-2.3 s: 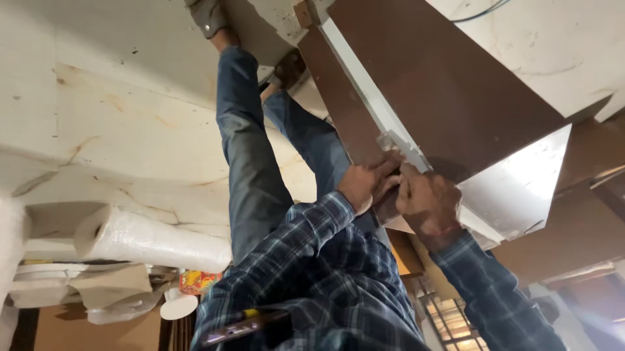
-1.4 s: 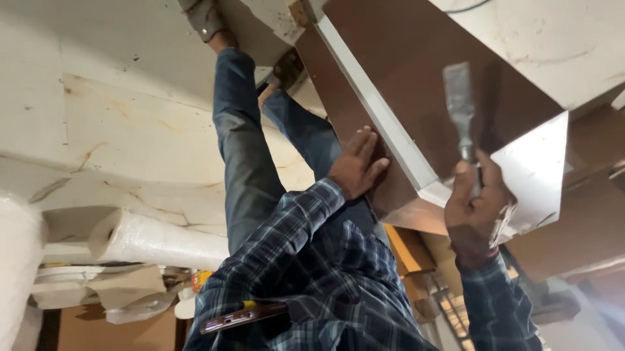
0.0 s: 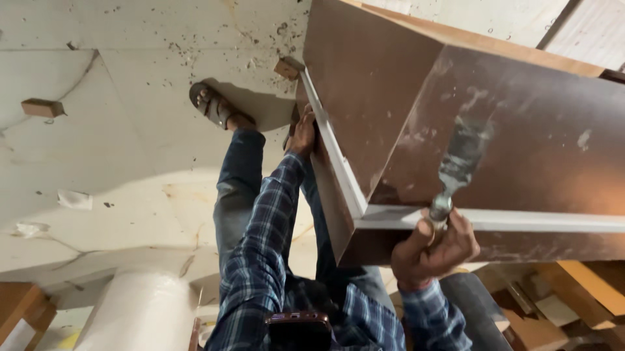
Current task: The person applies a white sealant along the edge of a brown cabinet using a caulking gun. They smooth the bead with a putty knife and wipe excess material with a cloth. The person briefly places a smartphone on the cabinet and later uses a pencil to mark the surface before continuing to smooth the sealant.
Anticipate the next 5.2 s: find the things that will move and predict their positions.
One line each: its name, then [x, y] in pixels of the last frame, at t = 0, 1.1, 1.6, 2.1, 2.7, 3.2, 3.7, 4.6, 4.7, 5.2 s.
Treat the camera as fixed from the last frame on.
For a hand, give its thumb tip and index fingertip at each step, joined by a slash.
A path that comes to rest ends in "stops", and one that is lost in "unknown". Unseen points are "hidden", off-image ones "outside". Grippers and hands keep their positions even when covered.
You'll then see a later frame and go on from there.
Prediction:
flat metal chisel with pale handle: [449, 187] [445, 174] [440, 172] [438, 180] [326, 251] [277, 260] [254, 235] [275, 205] [265, 214] [261, 207]
left hand: [314, 105]/[322, 94] [302, 58]/[307, 52] [310, 81]/[308, 70] [338, 155]/[320, 121] [295, 236]/[297, 204] [276, 236]/[296, 234] [252, 261]/[275, 207] [286, 222]/[303, 191] [285, 218]/[290, 186] [266, 219]/[276, 183]
right hand: [431, 224]/[457, 220] [437, 195]/[441, 196] [424, 199]/[446, 198] [423, 219]/[443, 207] [346, 294]/[350, 267] [270, 320]/[288, 276] [246, 274]/[258, 231] [249, 275]/[249, 246] [235, 280]/[235, 255] [248, 255]/[257, 218]

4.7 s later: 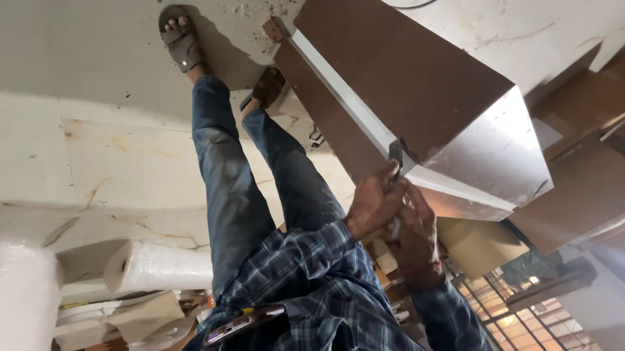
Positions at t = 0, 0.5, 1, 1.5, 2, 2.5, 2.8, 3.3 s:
flat metal chisel with pale handle: [395, 171] [391, 166] [368, 146] [389, 163] [380, 147] [388, 161] [379, 159] [387, 177]
left hand: [401, 175]/[394, 155] [394, 174]/[392, 151] [379, 153]/[382, 149] [388, 172]/[388, 152] [382, 155]/[382, 143] [394, 158]/[382, 148] [371, 158]/[377, 156] [248, 137]/[244, 124]
right hand: [381, 210]/[387, 194] [390, 194]/[384, 172] [353, 184]/[356, 158] [387, 193]/[384, 171] [367, 182]/[363, 160] [387, 187]/[395, 167] [380, 183]/[383, 163] [399, 194]/[396, 176]

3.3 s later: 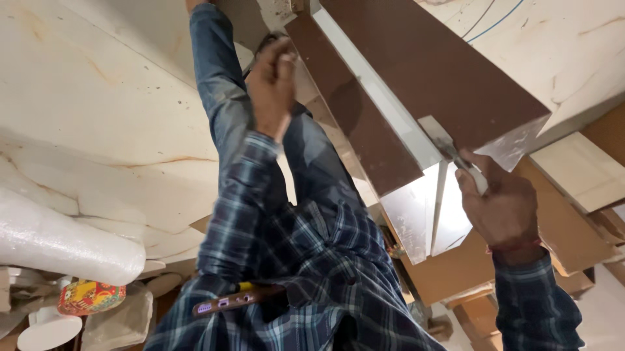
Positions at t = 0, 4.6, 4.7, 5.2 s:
flat metal chisel with pale handle: [452, 153] hidden hidden [407, 198]
dark smartphone: [236, 300] hidden [509, 194] [482, 207]
left hand: [288, 58]/[289, 42] [487, 261]/[486, 228] [456, 248]/[454, 218] [407, 204]/[403, 179]
right hand: [461, 174]/[465, 154] [478, 168]/[519, 163] [484, 186]/[524, 179] [457, 213]/[493, 195]

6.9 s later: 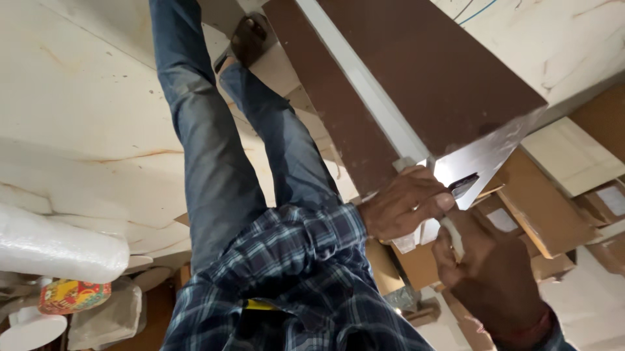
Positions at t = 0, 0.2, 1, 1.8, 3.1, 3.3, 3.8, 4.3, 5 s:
flat metal chisel with pale handle: [430, 195] [425, 178] [416, 153] [415, 157] [369, 108] [355, 84] [394, 72] [383, 109] [368, 100]
left hand: [447, 200]/[447, 209] [439, 162]/[436, 192] [421, 146]/[425, 154] [415, 140]/[415, 147] [366, 93]/[368, 93] [358, 82]/[361, 73] [346, 83]/[331, 60] [374, 84]/[378, 100] [365, 71]/[370, 87]
right hand: [442, 235]/[444, 208] [429, 202]/[433, 189] [407, 155]/[412, 146] [405, 150]/[407, 145] [347, 88]/[348, 77] [337, 74]/[338, 66] [393, 82]/[394, 66] [378, 112]/[380, 95] [347, 91]/[351, 86]

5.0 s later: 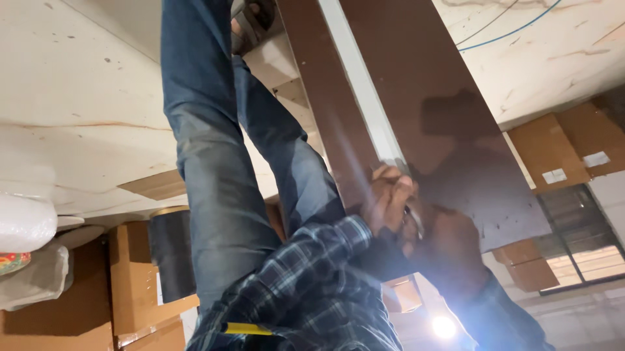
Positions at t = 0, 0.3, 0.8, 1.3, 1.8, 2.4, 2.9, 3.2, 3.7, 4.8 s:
flat metal chisel with pale handle: [407, 203] [408, 206] [401, 197] [381, 141] [455, 181] [446, 215] [386, 192] [347, 153] outside [182, 52]
yellow pencil with dark ends: [247, 329] [247, 329] [247, 329] [247, 329] [247, 329] [247, 329] [247, 329] [247, 329] [247, 329] [370, 262]
left hand: [415, 182]/[412, 191] [417, 186]/[415, 190] [396, 166]/[393, 159] [382, 133]/[388, 134] [375, 159]/[360, 126] [387, 206]/[383, 173] [382, 165]/[385, 171] [343, 116]/[345, 132] outside [163, 9]/[182, 48]
right hand: [405, 220]/[406, 209] [406, 231]/[412, 222] [397, 203]/[397, 182] [378, 161]/[377, 147] [461, 198]/[464, 181] [447, 238]/[457, 220] [397, 238]/[407, 212] [351, 194]/[352, 166] unknown

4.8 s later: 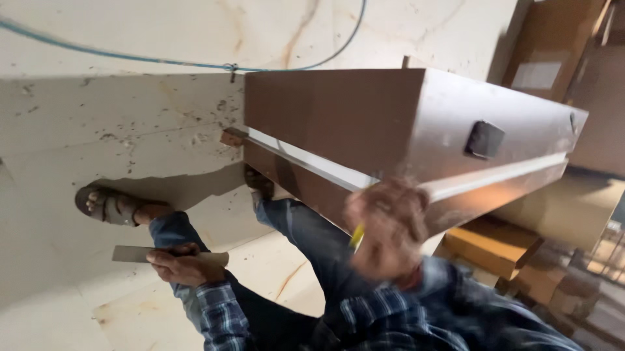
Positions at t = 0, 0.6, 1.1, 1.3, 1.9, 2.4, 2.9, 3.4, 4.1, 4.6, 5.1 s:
flat metal chisel with pale handle: [171, 256] [275, 241] [403, 256] [432, 230] [457, 196] [461, 186] [445, 214] [475, 233] [464, 225] [409, 192] [413, 196]
yellow pencil with dark ends: [357, 237] [462, 188] [477, 185] [477, 185] [477, 185] [477, 185] hidden hidden hidden hidden hidden
left hand: [146, 257]/[173, 254] [261, 243]/[276, 235] [397, 257]/[392, 222] [380, 222]/[365, 198] [336, 181]/[318, 167] [427, 222]/[402, 193] [473, 230]/[478, 204] [514, 259]/[518, 223] [494, 237]/[506, 208] [415, 180]/[435, 166] [425, 183]/[444, 175]
right hand: [366, 207]/[357, 202] [470, 197]/[472, 187] [422, 278]/[415, 256] [436, 243]/[427, 230] [455, 214]/[444, 212] [464, 208]/[451, 201] [512, 240]/[483, 228] [540, 270]/[519, 234] [512, 262]/[508, 249] [432, 217]/[419, 191] [436, 217]/[426, 197]

